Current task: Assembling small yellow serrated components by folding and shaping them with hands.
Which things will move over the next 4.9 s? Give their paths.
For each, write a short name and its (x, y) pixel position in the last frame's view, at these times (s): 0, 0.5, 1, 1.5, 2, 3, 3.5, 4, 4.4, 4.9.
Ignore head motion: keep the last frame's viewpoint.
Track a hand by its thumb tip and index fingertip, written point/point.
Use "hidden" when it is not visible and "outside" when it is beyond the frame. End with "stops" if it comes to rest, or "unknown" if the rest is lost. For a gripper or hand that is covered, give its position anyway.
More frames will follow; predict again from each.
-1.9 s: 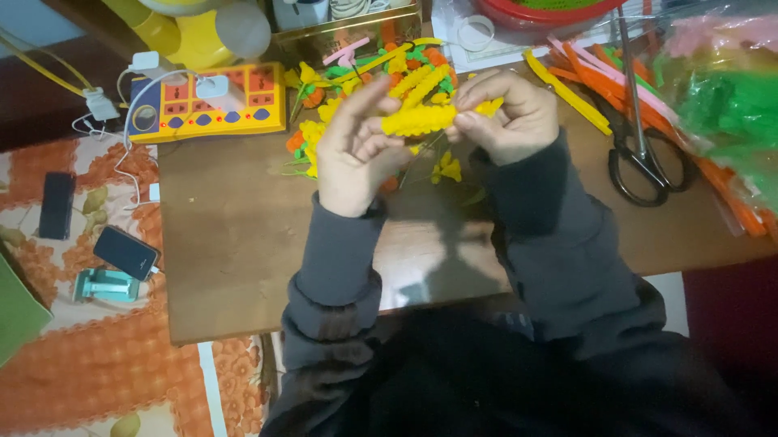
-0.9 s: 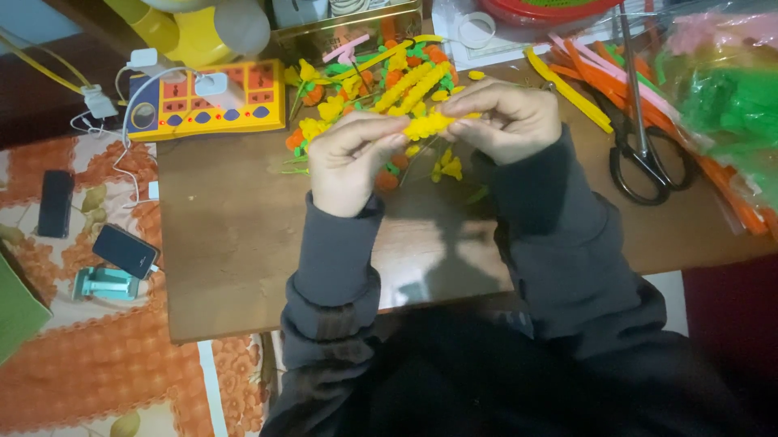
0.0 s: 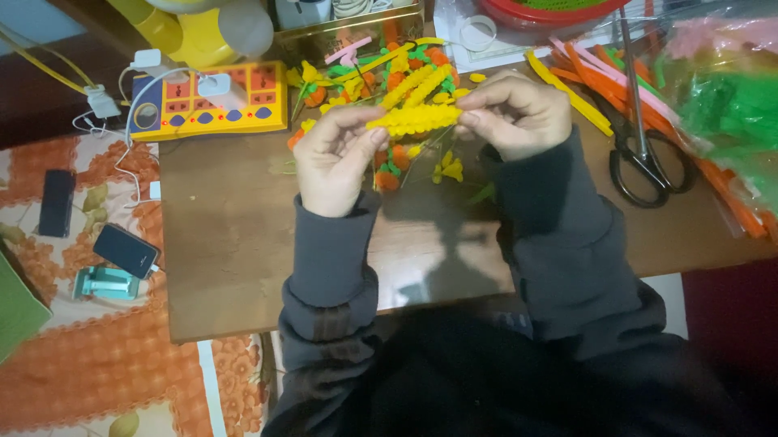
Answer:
yellow serrated pipe-cleaner piece: (418, 119) (424, 118) (413, 119) (431, 128) (433, 122) (432, 134) (403, 115) (395, 119) (410, 121) (421, 122)
left hand: (384, 131)/(378, 113) (381, 128)/(379, 119) (416, 136)/(398, 90) (424, 138)/(423, 122) (425, 137)/(430, 124) (430, 144)/(436, 137) (417, 141)/(414, 146) (391, 128)/(400, 152) (400, 132)/(411, 156) (412, 134)/(418, 123)
right hand: (462, 120)/(462, 106) (471, 111)/(471, 103) (449, 111)/(450, 109) (436, 121)/(432, 121) (457, 119)/(451, 103) (446, 125)/(442, 125) (413, 119)/(421, 103) (398, 131)/(399, 122) (427, 132)/(428, 121) (435, 130)/(431, 118)

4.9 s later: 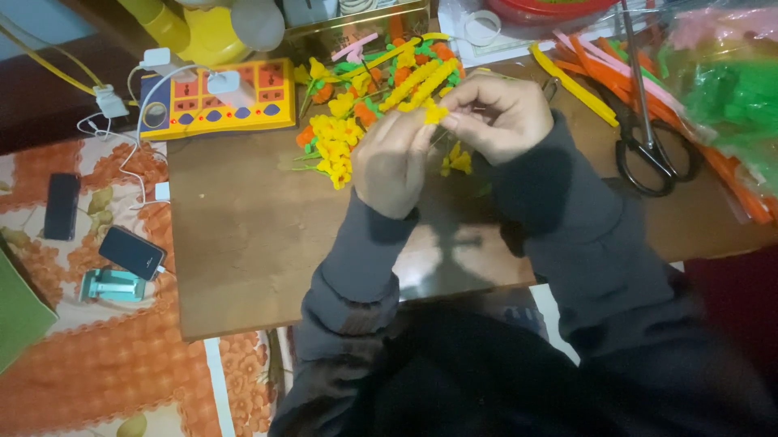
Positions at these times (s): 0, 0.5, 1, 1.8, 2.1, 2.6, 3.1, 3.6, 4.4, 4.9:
yellow serrated pipe-cleaner piece: (432, 114) (437, 163) (424, 111) (430, 118) (433, 137) (415, 131) (398, 126) (376, 119) (372, 116) (387, 120)
left hand: (423, 125)/(428, 115) (442, 154)/(454, 173) (419, 124)/(423, 123) (437, 133)/(423, 141) (432, 142)/(434, 145) (428, 154)/(432, 160) (416, 155)/(380, 76) (410, 126)/(409, 115) (398, 118)/(406, 124) (429, 134)/(422, 119)
right hand: (445, 122)/(440, 110) (455, 132)/(445, 133) (440, 117)/(439, 109) (440, 121)/(437, 116) (438, 127)/(435, 133) (432, 147)/(423, 140) (449, 119)/(445, 109) (424, 125)/(425, 107) (424, 127)/(420, 127) (434, 121)/(436, 112)

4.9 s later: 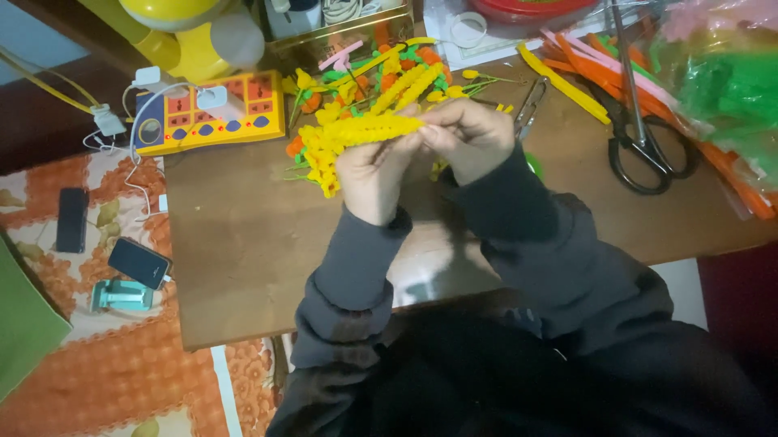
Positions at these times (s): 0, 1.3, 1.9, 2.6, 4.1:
yellow serrated pipe-cleaner piece: (371, 129) (429, 104) (431, 111) (427, 103) (429, 110)
left hand: (415, 140)/(407, 125) (419, 137)/(411, 136) (424, 140)/(418, 140) (428, 145)/(426, 140) (423, 137)/(422, 112)
right hand: (416, 128)/(417, 119) (420, 97)/(422, 112) (429, 97)/(424, 96) (423, 127)/(425, 91) (446, 87)/(425, 94)

